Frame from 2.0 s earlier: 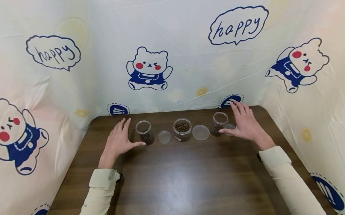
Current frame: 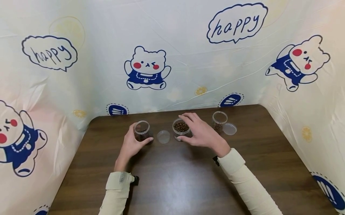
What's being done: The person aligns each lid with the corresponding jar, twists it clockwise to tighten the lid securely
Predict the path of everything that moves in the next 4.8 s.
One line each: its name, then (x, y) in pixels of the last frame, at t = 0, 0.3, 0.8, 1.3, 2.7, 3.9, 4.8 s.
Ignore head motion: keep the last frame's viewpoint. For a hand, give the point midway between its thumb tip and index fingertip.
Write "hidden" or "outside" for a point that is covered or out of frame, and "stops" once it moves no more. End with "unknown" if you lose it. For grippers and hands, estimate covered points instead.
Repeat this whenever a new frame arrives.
tall clear jar of dark beans: (143, 132) (143, 132) (143, 131) (143, 132) (143, 133) (144, 133) (159, 140)
small clear round lid: (163, 137) (163, 137) (163, 137) hidden hidden (160, 144) (179, 150)
left hand: (140, 131) (141, 131) (140, 131) (140, 133) (140, 133) (142, 132) (156, 140)
right hand: (173, 128) (165, 131) (153, 135) (150, 138) (154, 141) (153, 146) (170, 149)

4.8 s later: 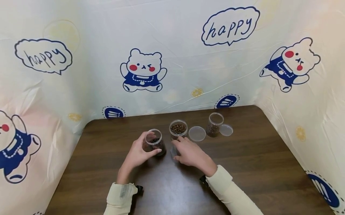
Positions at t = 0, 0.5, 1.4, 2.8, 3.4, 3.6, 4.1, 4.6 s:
tall clear jar of dark beans: (155, 142) (166, 145) (179, 152) stops
small clear round lid: (175, 151) (189, 154) (199, 155) (201, 155) (202, 155) (201, 154) (198, 147) (191, 144)
left hand: (153, 142) (164, 144) (177, 152) (177, 153) (177, 153) (176, 153) (177, 153) (179, 152)
right hand: (167, 150) (181, 151) (193, 156) (198, 154) (196, 155) (195, 154) (191, 147) (184, 145)

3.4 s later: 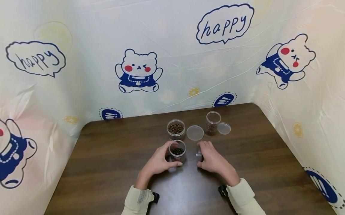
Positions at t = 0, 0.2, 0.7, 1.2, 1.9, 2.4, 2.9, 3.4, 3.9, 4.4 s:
small clear round lid: (199, 155) (199, 154) (196, 147) (188, 144) (181, 147) stops
right hand: (194, 154) (193, 154) (188, 147) (181, 145) (174, 147) stops

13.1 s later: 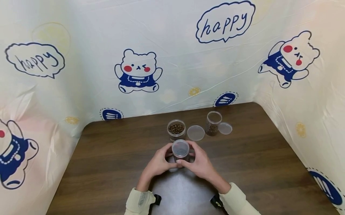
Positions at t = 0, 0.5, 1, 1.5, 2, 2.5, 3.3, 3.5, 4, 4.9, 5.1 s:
tall clear jar of dark beans: (181, 154) (181, 154) (178, 153) (172, 150) (160, 144) (147, 138) (140, 134) stops
small clear round lid: (181, 148) (181, 148) (177, 147) (171, 144) (158, 139) (144, 134) (138, 130) stops
left hand: (175, 155) (174, 154) (170, 153) (164, 150) (153, 145) (140, 140) (133, 135) (133, 135) (133, 135) (130, 133) (127, 132)
right hand: (175, 152) (179, 156) (175, 155) (170, 152) (158, 146) (145, 141) (139, 136) (139, 136) (140, 136) (144, 136) (145, 136)

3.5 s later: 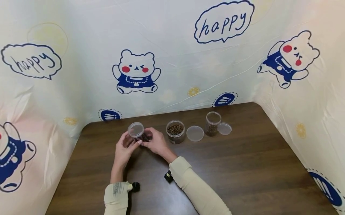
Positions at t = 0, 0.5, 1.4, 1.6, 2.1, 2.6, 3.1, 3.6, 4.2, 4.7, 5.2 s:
left hand: (131, 135) (132, 135) (128, 134) (126, 133) (133, 128) (154, 128) (164, 128) (167, 133) (170, 131) stops
right hand: (138, 136) (138, 137) (142, 137) (144, 137) (152, 135) (170, 129) (181, 130) (182, 132) stops

